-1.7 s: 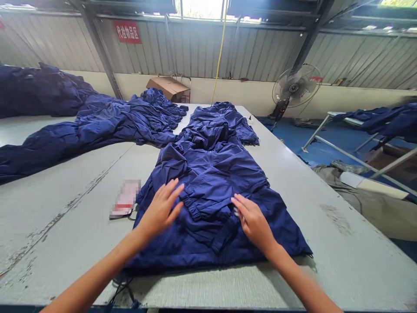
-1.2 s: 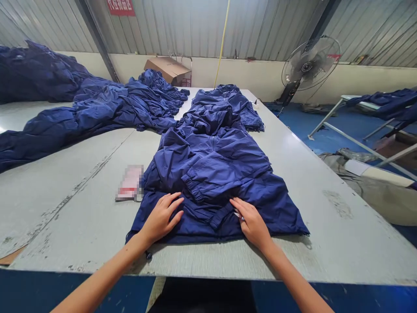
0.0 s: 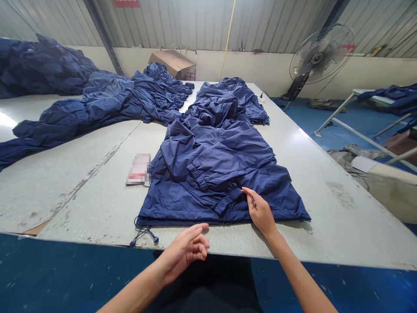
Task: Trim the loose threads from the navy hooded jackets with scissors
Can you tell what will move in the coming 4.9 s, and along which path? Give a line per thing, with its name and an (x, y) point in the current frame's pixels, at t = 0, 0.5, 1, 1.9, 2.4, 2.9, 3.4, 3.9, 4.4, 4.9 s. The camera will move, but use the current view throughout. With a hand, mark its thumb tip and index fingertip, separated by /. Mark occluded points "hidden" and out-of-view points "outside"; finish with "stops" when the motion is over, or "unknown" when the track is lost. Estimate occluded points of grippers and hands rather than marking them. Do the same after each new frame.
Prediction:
navy hooded jacket: (218, 158) (218, 158) (218, 158) (213, 170) (207, 171) (207, 171) (209, 171) (210, 170) (212, 170) (216, 177)
small thread snips: (253, 202) (249, 222) (232, 228) (222, 237) (221, 233) (226, 232) (225, 235) (253, 240) (296, 235) (323, 251)
left hand: (205, 226)/(209, 225) (209, 210)/(211, 217) (211, 215)/(213, 222) (208, 217)/(204, 233) (208, 219)/(206, 236) (209, 218)/(206, 236) (203, 215)/(202, 228) (156, 207)/(144, 224) (134, 206)/(135, 209) (132, 239)/(130, 224)
right hand: (247, 196)/(241, 189) (240, 211)/(233, 203) (229, 226)/(223, 224) (213, 228)/(213, 225) (215, 224)/(215, 225) (218, 227)/(217, 224) (218, 228)/(216, 230) (243, 228)/(244, 226) (289, 232)/(282, 219) (308, 244)/(306, 237)

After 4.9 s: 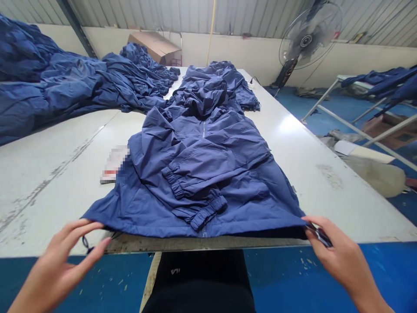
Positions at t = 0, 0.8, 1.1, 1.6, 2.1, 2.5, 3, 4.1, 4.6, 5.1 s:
navy hooded jacket: (203, 165) (205, 149) (205, 149) (205, 153) stops
small thread snips: (319, 235) (289, 169) (285, 168) (273, 205) (253, 230) (260, 207) (242, 186) (241, 182) (241, 182) (248, 190)
left hand: (106, 245)/(103, 227) (138, 192)/(132, 197) (167, 190)/(188, 183) (203, 197)/(212, 176) (207, 197)/(209, 176) (218, 202)/(214, 177) (208, 195)/(205, 175) (138, 170)/(139, 180) (128, 169)/(131, 178) (230, 210)/(230, 191)
right hand: (304, 229)/(301, 222) (280, 169)/(280, 174) (276, 168)/(277, 175) (264, 199)/(260, 194) (247, 228)/(241, 229) (246, 201)/(240, 193) (231, 183)/(231, 186) (230, 180)/(232, 185) (230, 180)/(231, 185) (233, 189)/(235, 195)

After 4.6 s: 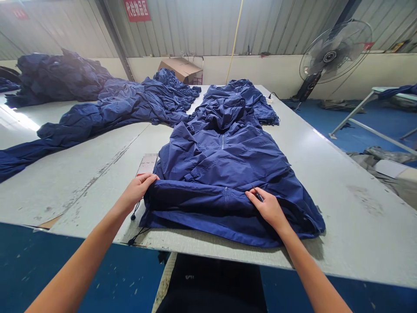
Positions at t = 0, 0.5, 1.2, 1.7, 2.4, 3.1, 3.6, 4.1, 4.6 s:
small thread snips: (258, 196) (265, 204) (262, 213) (261, 221) (316, 222) (329, 226) (335, 230) (333, 235) (322, 235)
left hand: (158, 174)/(159, 182) (247, 221)/(247, 202) (243, 222)/(239, 226) (234, 211)/(235, 214) (230, 202)/(233, 201) (231, 205)/(235, 205) (229, 207)/(232, 209) (306, 249)/(307, 227) (299, 246)/(289, 239)
right hand: (246, 192)/(248, 198) (250, 201)/(252, 208) (244, 208)/(253, 208) (245, 213)/(248, 212) (293, 216)/(288, 215) (308, 221)/(302, 219) (318, 224)/(309, 222) (312, 227)/(302, 223) (302, 226)/(297, 223)

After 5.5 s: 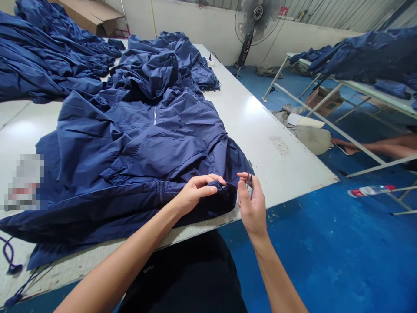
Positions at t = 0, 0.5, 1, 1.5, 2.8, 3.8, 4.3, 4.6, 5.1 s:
small thread snips: (250, 184) (239, 196) (241, 188) (240, 196) (236, 192) (233, 198) stops
left hand: (218, 188)/(218, 191) (224, 196)/(223, 196) (224, 199)/(223, 199) (223, 198)/(222, 197) (218, 194)/(219, 196) (217, 188)/(221, 192) stops
right hand: (239, 181)/(235, 175) (225, 189)/(223, 191) (229, 185)/(227, 190) (226, 190)/(225, 193) (227, 187)/(225, 192) (224, 195)/(224, 188) stops

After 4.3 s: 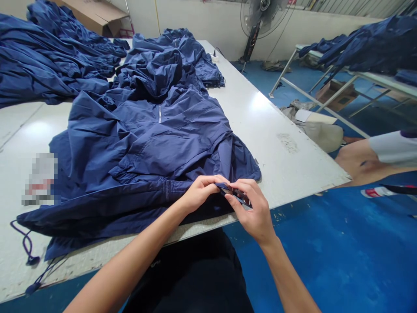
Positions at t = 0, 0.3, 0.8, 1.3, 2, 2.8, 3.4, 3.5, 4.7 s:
left hand: (225, 186)/(229, 192) (224, 187)/(227, 192) (225, 187)/(228, 193) (226, 187)/(228, 193) (225, 189)/(229, 194) (227, 187)/(231, 191) (230, 192)/(231, 195) stops
right hand: (229, 195)/(229, 187) (229, 194)/(228, 187) (230, 194)/(229, 188) (229, 194)/(228, 189) (230, 193)/(229, 190) (231, 196)/(233, 183) (230, 192)/(231, 196) (230, 190)/(229, 195) (231, 193)/(233, 199)

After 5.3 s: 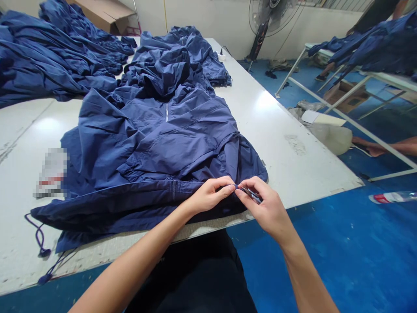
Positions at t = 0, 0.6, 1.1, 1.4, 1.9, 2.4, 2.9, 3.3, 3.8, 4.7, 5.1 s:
small thread snips: (251, 195) (256, 192) (251, 196) (253, 196) (250, 198) (252, 198) (252, 195) (250, 204) (247, 201) (251, 199) (250, 195)
left hand: (237, 187)/(237, 196) (236, 186)/(236, 195) (236, 188)/(236, 196) (232, 185)/(238, 194) (234, 186)/(238, 193) (234, 189)/(238, 195) (234, 189)/(237, 196) (232, 186)/(236, 192) (233, 188)/(231, 196) (230, 183)/(230, 186) (232, 189)/(240, 185)
right hand: (239, 189)/(240, 190) (244, 187)/(244, 192) (239, 192)/(240, 196) (242, 192)/(241, 198) (239, 194)/(240, 195) (240, 194)/(243, 202) (243, 195)/(245, 202) (238, 197)/(237, 195) (238, 197)/(239, 204) (237, 191)/(235, 193) (241, 188)/(240, 192)

